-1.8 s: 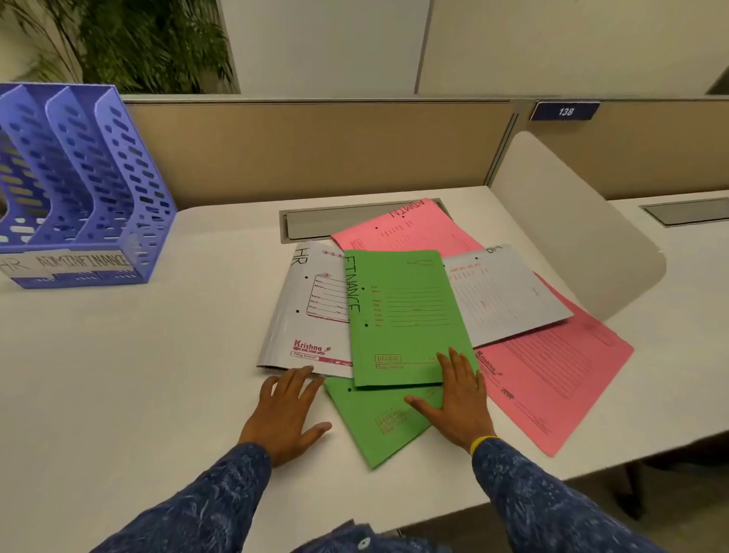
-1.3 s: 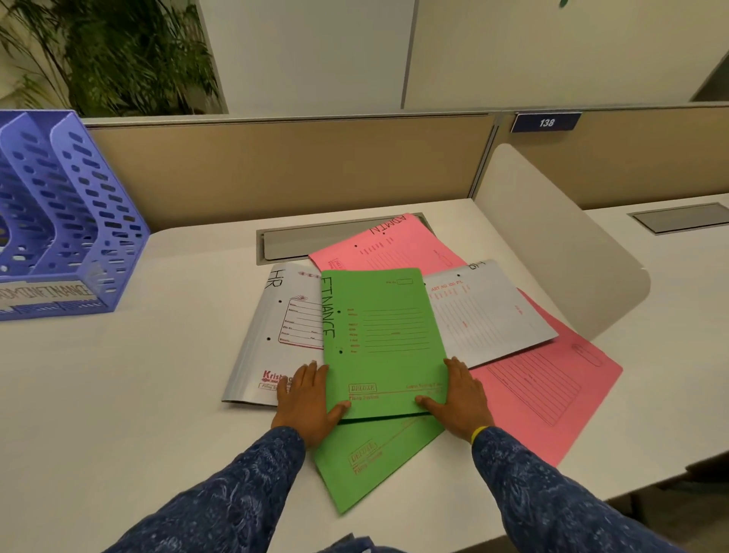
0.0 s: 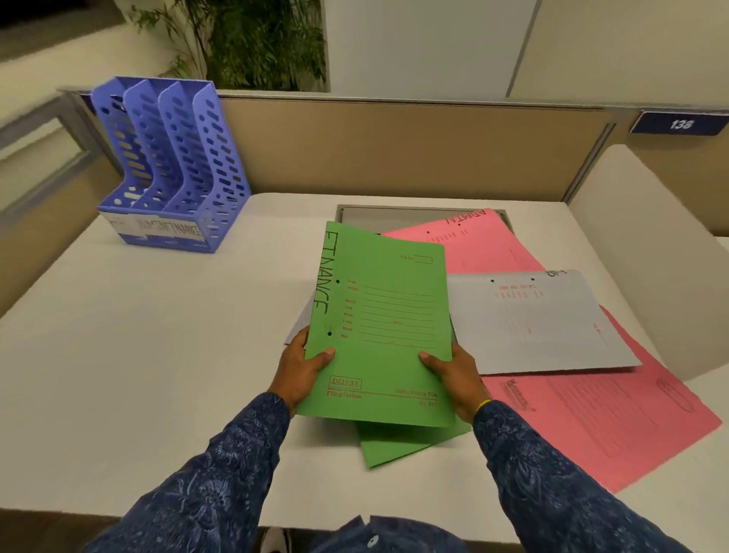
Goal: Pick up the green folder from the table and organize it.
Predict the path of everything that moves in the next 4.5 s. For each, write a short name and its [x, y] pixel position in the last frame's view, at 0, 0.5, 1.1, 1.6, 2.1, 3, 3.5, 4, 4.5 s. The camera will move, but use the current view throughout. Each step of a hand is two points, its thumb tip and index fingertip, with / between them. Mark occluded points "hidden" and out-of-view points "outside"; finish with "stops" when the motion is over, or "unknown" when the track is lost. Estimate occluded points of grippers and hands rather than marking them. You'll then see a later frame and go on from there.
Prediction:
green FINANCE folder: [382, 327] [259, 345] [202, 365] [197, 367] [195, 356] stops
white HR folder with red printed box: [302, 323] [302, 323] [302, 323] [302, 323] [302, 323] [352, 305] [356, 299] [334, 308] [296, 334]
left hand: [331, 352]/[326, 329] [200, 367]/[192, 340] [145, 381]/[145, 357] [134, 406]/[139, 379] [168, 388]/[169, 367] [311, 339]/[297, 312] [313, 320]/[307, 307] [283, 329]/[279, 315] [233, 359]/[230, 344]
right hand: [423, 356]/[424, 344] [294, 368]/[303, 355] [234, 395]/[254, 382] [228, 414]/[257, 377] [260, 405]/[281, 380] [380, 374]/[412, 353] [378, 374]/[408, 358] [371, 355]/[399, 344] [344, 378]/[346, 365]

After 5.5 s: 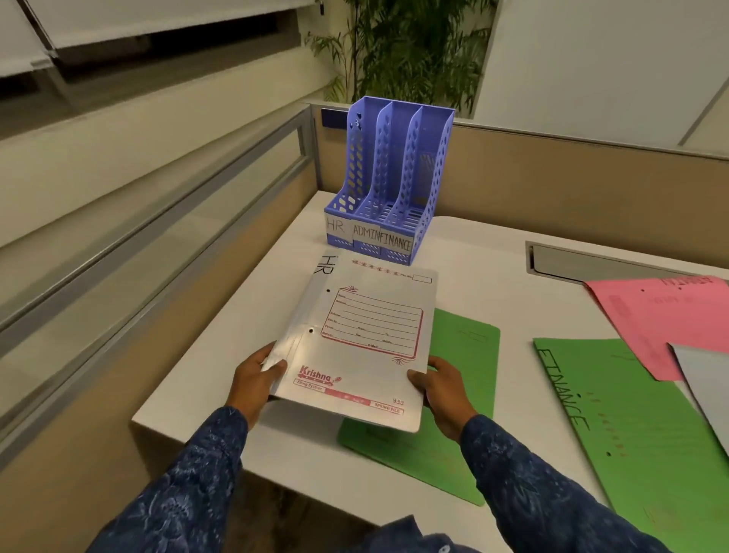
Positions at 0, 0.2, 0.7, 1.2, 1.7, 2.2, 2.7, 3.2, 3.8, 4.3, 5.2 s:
green FINANCE folder: [638, 439] [638, 439] [638, 439] [638, 439] [638, 439] [638, 439] [638, 439] [638, 439] [609, 426] [566, 426] [466, 394]
white HR folder with red printed box: [362, 336] [327, 340] [296, 342] [291, 343] [284, 335] stops
left hand: [281, 361]/[279, 342] [248, 365]/[247, 349] [214, 357]/[212, 346] [231, 362]/[213, 342] [267, 354]/[241, 327] [401, 367]/[378, 326] [532, 421]/[505, 367] [600, 446]/[559, 399] [603, 431]/[574, 427] [543, 411]/[531, 395] [427, 359]/[419, 346]
right hand: [407, 376]/[408, 361] [370, 382]/[372, 359] [317, 378]/[327, 362] [317, 409]/[314, 368] [337, 386]/[343, 342] [423, 389]/[442, 352] [561, 440]/[585, 408] [686, 491]/outside [679, 488]/[706, 480] [674, 458]/[708, 459] [542, 415]/[534, 402]

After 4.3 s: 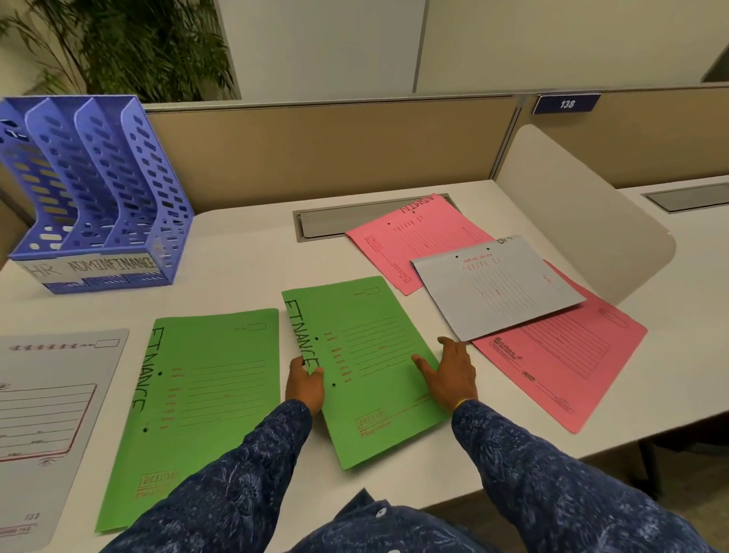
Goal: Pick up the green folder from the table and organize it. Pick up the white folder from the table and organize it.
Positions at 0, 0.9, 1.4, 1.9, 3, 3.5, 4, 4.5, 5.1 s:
green FINANCE folder: [364, 363] [268, 383] [214, 399] [206, 402] [187, 396] stops
left hand: [318, 370]/[310, 359] [188, 380]/[185, 369] [147, 405]/[134, 396] [148, 409]/[137, 408] [349, 373]/[326, 323] [426, 342]/[403, 293] [454, 297]/[440, 261] [454, 275]/[437, 252] [447, 271]/[425, 257]
right hand: [415, 356]/[439, 342] [318, 373]/[313, 364] [265, 390]/[264, 379] [258, 405]/[278, 376] [403, 369]/[422, 353] [486, 344]/[517, 328] [492, 330]/[524, 319] [499, 321]/[530, 313] [516, 310]/[523, 294]

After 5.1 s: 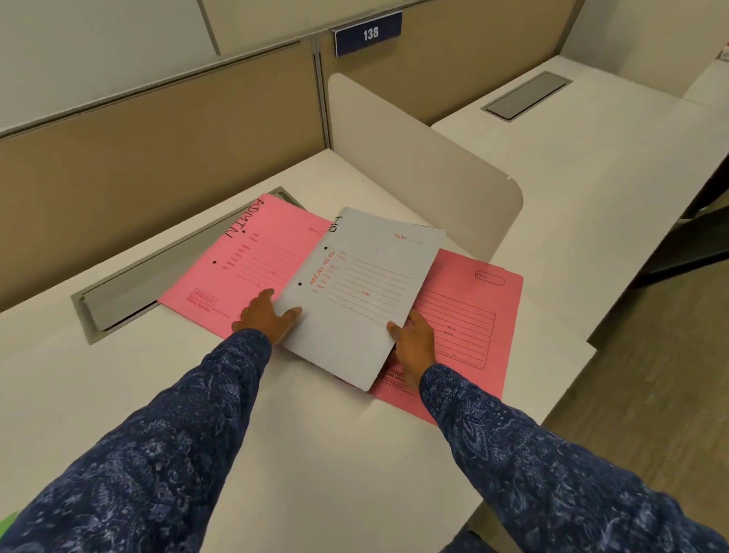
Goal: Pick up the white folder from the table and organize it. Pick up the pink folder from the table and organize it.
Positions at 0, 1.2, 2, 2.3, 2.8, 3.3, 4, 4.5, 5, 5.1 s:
white HR folder with orange print: [355, 294] [156, 474] outside outside outside outside stops
left hand: [300, 308]/[270, 294] outside outside outside outside outside outside [250, 538]/[219, 472] [311, 443]/[282, 404] [328, 421]/[299, 385]
right hand: [390, 328]/[391, 306] [213, 508]/[208, 472] outside outside outside outside outside/[165, 527] [302, 473]/[315, 415] [381, 393]/[398, 352] [405, 379]/[429, 342]

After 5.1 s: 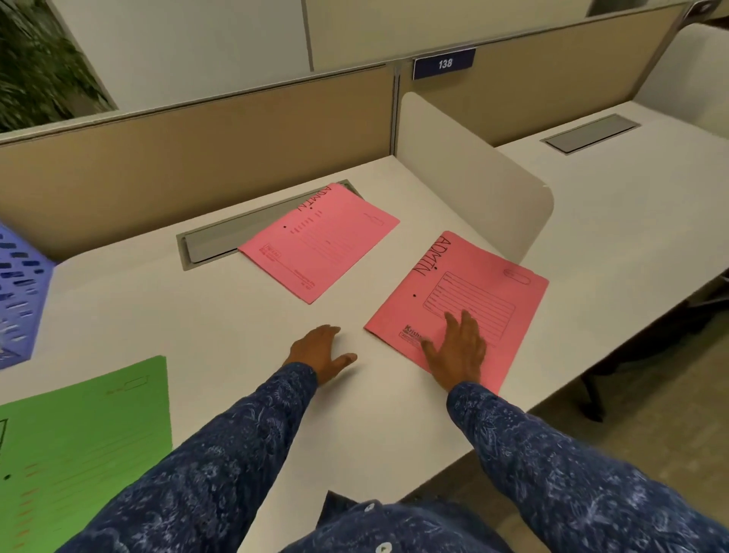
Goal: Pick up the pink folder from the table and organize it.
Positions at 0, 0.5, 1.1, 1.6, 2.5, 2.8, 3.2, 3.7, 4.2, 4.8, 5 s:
pink ADMIN folder with black printed box: [461, 306] [462, 313] [453, 314] [359, 325] [290, 393] [286, 395] [282, 396] [280, 403] stops
left hand: [354, 353]/[336, 325] [406, 340]/[387, 310] [382, 333]/[383, 319] [277, 393]/[271, 375] [224, 503]/[203, 467] [225, 502]/[204, 467] [216, 492]/[202, 463] [229, 413]/[218, 389] [268, 286]/[255, 272] [277, 238]/[260, 225] [278, 235]/[261, 225]
right hand: [424, 338]/[451, 313] [460, 350]/[499, 333] [460, 353]/[501, 334] [403, 356]/[408, 343] [336, 398]/[347, 368] [315, 418]/[336, 381] [314, 415]/[336, 380] [328, 374]/[351, 350] [329, 299]/[351, 278] [324, 273]/[355, 250] [323, 274]/[354, 251]

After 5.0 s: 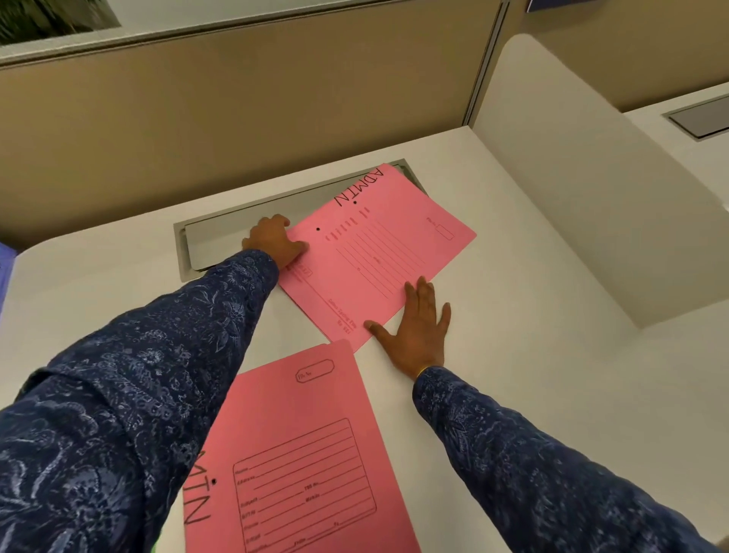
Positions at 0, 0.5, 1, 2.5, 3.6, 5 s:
pink ADMIN folder with red print: [370, 251] [375, 232] [383, 164] [293, 524] [284, 525] [284, 525]
left hand: [307, 244]/[285, 224] [288, 209]/[287, 203] [241, 182]/[244, 174] outside outside outside
right hand: [369, 317]/[412, 280] [379, 317]/[428, 276] [413, 278]/[451, 258] [380, 509]/[376, 463] outside/[253, 523] outside

